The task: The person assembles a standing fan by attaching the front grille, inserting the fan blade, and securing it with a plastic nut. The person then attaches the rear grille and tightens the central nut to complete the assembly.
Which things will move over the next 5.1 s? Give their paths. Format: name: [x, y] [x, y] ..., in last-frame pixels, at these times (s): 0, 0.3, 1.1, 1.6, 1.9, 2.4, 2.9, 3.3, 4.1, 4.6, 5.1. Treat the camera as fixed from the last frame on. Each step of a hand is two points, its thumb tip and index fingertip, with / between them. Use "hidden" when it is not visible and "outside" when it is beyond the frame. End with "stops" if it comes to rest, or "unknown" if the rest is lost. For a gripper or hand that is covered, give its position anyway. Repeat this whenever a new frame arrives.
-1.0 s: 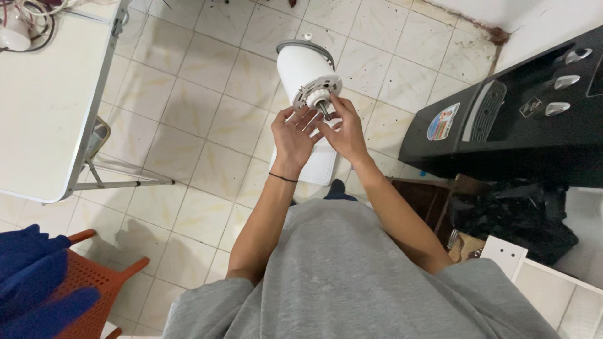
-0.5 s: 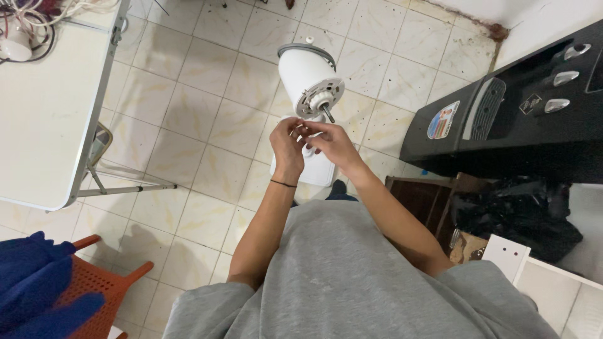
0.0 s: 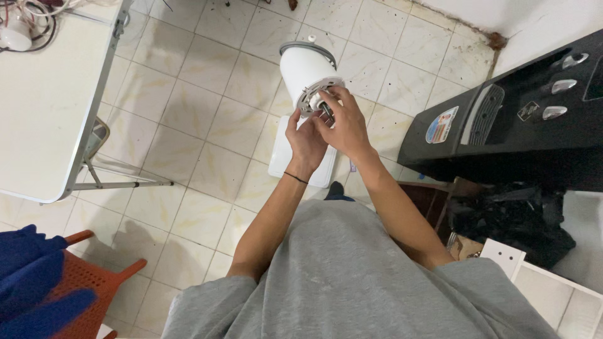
white plastic fan nut: [318, 100] [319, 97] [320, 97] [316, 97] [317, 96] [318, 96] [321, 95] [320, 96] [318, 98] [329, 101] [333, 95]
left hand: [297, 110]/[327, 106] [297, 113]/[317, 104] [293, 110]/[323, 102] [288, 117]/[306, 112] [283, 115]/[322, 107] [286, 111]/[313, 105] [299, 108]/[319, 106] [299, 104]/[314, 106] [299, 105]/[309, 106] [315, 110]/[321, 109] [321, 98]/[331, 106]
right hand: [317, 119]/[321, 91] [317, 118]/[330, 90] [318, 117]/[321, 90] [318, 118]/[322, 100] [315, 128]/[321, 90] [326, 113]/[330, 88] [314, 104]/[328, 93] [310, 103]/[329, 95] [316, 94]/[333, 101] [332, 92]/[342, 97] [338, 85]/[340, 98]

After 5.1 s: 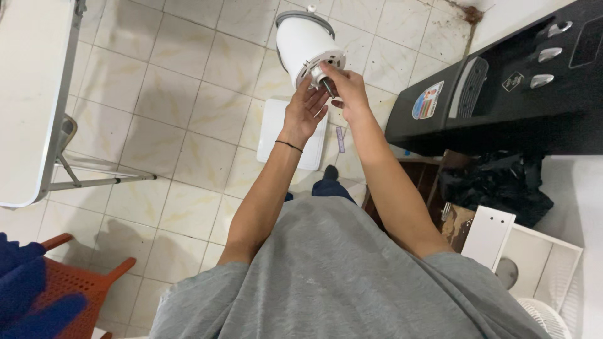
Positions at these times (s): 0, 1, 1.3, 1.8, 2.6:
white plastic fan nut: [320, 74] [304, 70] [303, 79] [314, 89] [314, 105]
left hand: [306, 80]/[317, 88] [297, 76]/[303, 88] [298, 78]/[305, 91] [309, 94]/[314, 104] [419, 180]/[425, 174]
right hand: [324, 65]/[327, 79] [308, 67]/[310, 80] [309, 69]/[315, 79] [323, 84]/[321, 94] [456, 213]/[452, 199]

